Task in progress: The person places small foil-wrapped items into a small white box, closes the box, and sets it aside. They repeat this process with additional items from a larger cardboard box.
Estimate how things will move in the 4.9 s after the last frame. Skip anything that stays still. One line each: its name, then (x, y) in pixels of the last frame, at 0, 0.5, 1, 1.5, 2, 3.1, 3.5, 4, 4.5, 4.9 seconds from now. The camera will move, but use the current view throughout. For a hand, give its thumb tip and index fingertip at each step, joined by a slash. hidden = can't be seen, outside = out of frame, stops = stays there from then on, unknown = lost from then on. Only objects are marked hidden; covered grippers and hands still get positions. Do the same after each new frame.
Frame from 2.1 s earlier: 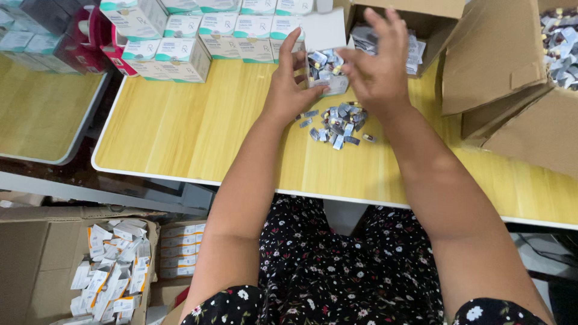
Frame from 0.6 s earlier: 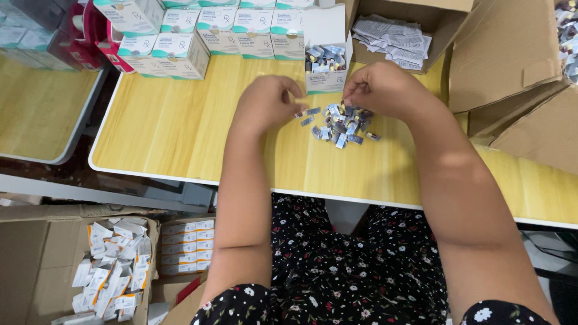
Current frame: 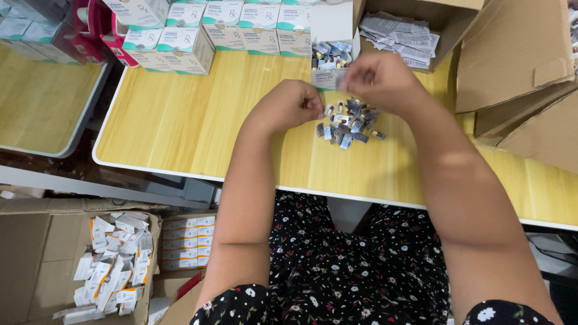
white and teal medicine box: (332, 61) (332, 61) (332, 61) (338, 62) (341, 69) (339, 70) (340, 74) (341, 73) (336, 70) (335, 68)
left hand: (321, 118)/(318, 113) (311, 55)/(325, 36) (306, 49)/(298, 35) (334, 86)/(327, 30) (336, 90)/(336, 40) (335, 90)/(335, 45) (330, 71)/(340, 56) (324, 79)/(343, 53) (326, 99)/(339, 49) (334, 90)/(334, 46)
right hand: (345, 87)/(344, 85) (351, 100)/(350, 83) (346, 81)/(342, 78) (356, 53)/(356, 44) (351, 63)/(368, 34) (346, 72)/(343, 62) (347, 72)/(345, 68) (346, 85)/(344, 71) (345, 84)/(337, 73) (337, 82)/(332, 71)

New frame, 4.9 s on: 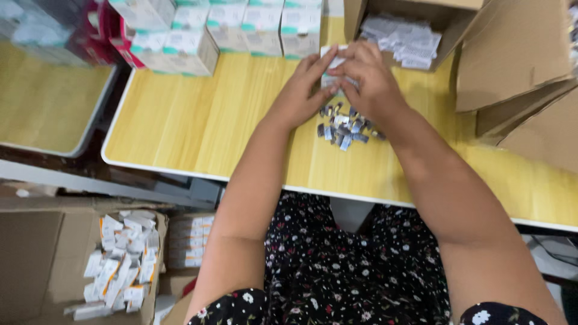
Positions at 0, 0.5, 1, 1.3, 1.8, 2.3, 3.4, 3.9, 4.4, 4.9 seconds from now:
white and teal medicine box: (335, 70) (344, 75) (124, 8) outside stops
white and teal medicine box: hidden hidden hidden hidden hidden hidden (508, 287) outside (388, 45) (367, 65)
left hand: (335, 91)/(334, 48) (333, 86)/(338, 57) (169, 28)/outside (205, 33)/outside (333, 118)/(333, 109) (516, 277)/(526, 278) (510, 261)/(509, 250) (567, 323)/outside (353, 42)/(358, 36) (345, 88)/(339, 59)
right hand: (337, 83)/(333, 73) (349, 82)/(360, 68) (362, 74)/(366, 52) (362, 74)/(363, 61) (375, 102)/(374, 87) outside (488, 298)/(486, 282) (569, 324)/(547, 268) unknown

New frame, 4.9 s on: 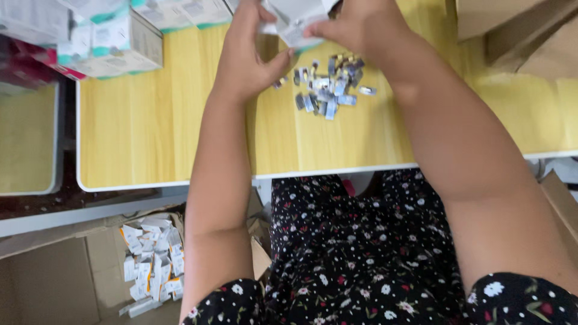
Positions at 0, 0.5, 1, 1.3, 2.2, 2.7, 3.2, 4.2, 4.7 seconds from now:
white and teal medicine box: (300, 22) (292, 23) (298, 24) (298, 24) (298, 24) (294, 18) (287, 24) (287, 24) (288, 16)
bunch of foil-wrapped capsules: (330, 86) (330, 86) (330, 86) (316, 80) (315, 85) (300, 95) (304, 91) stops
left hand: (288, 54)/(268, 23) (292, 51)/outside (299, 130)/(285, 63) (310, 93)/(310, 75) unknown
right hand: (306, 35)/(326, 18) (304, 33)/(335, 20) (358, 104)/(339, 44) (329, 77)/(321, 63) (329, 55)/(320, 34) (305, 109)/(293, 87) (314, 64)/(314, 47) outside (330, 69)/(312, 42)

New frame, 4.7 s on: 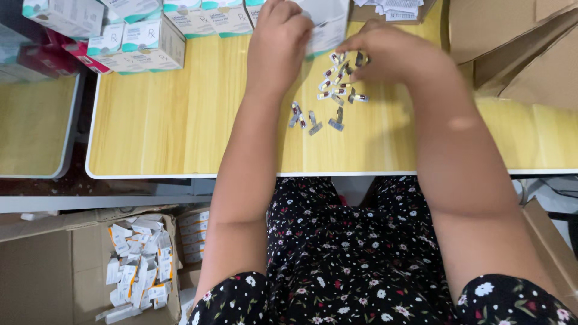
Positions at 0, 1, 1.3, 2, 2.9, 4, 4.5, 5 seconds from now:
white and teal medicine box: (324, 27) (331, 17) stops
left hand: (311, 35)/(309, 21) (304, 93)/(307, 88) outside (324, 106)/(328, 99) (316, 37)/(320, 32) (328, 82)/(327, 64) (319, 84)/(326, 77) (322, 82)/(327, 78)
right hand: (353, 82)/(339, 55) (346, 62)/(348, 32) (343, 108)/(333, 82) (344, 42)/(340, 25) (351, 30)/(352, 21) (339, 74)/(335, 62) (330, 3)/outside (343, 104)/(339, 79)

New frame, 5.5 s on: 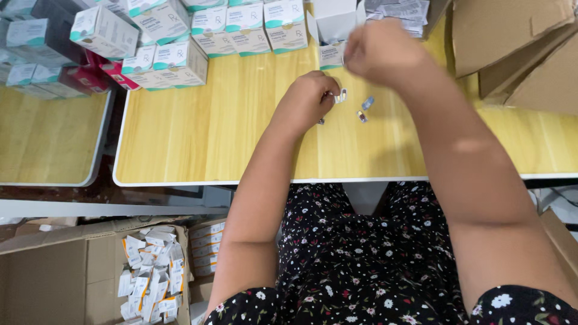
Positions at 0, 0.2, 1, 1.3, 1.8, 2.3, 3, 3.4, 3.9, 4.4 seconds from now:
left hand: (330, 98)/(337, 92) (331, 96)/(338, 89) (331, 110)/(323, 92) (330, 106)/(328, 94) (329, 103)/(330, 99) (327, 51)/(330, 48) (319, 83)/(323, 78) (328, 44)/(325, 35) (317, 132)/(316, 105) (327, 97)/(322, 86)
right hand: (350, 62)/(351, 54) (344, 25)/(363, 12) (345, 102)/(341, 85) (348, 96)/(342, 87) (359, 32)/(363, 24) (345, 102)/(341, 93) (345, 66)/(339, 57) (352, 83)/(346, 78) (350, 39)/(351, 20) (356, 100)/(365, 90)

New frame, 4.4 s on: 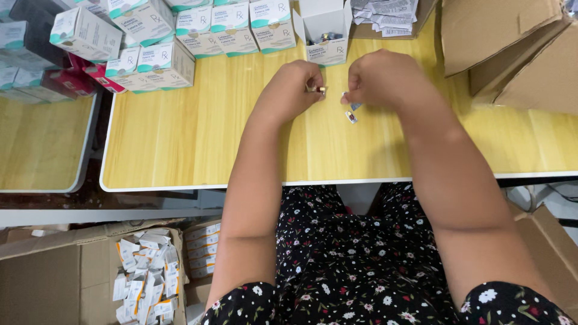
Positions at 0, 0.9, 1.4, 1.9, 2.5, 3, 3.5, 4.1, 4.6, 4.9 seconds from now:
left hand: (321, 98)/(316, 87) (319, 95)/(314, 82) (313, 99)/(311, 94) (303, 35)/(301, 21) (338, 81)/(337, 77) (339, 61)/(337, 57) (344, 52)/(343, 45) (390, 54)/(392, 44) outside outside
right hand: (349, 102)/(358, 92) (344, 47)/(348, 32) (358, 119)/(358, 101) (340, 113)/(338, 106) (368, 99)/(371, 84) (362, 65)/(366, 55) outside outside outside outside

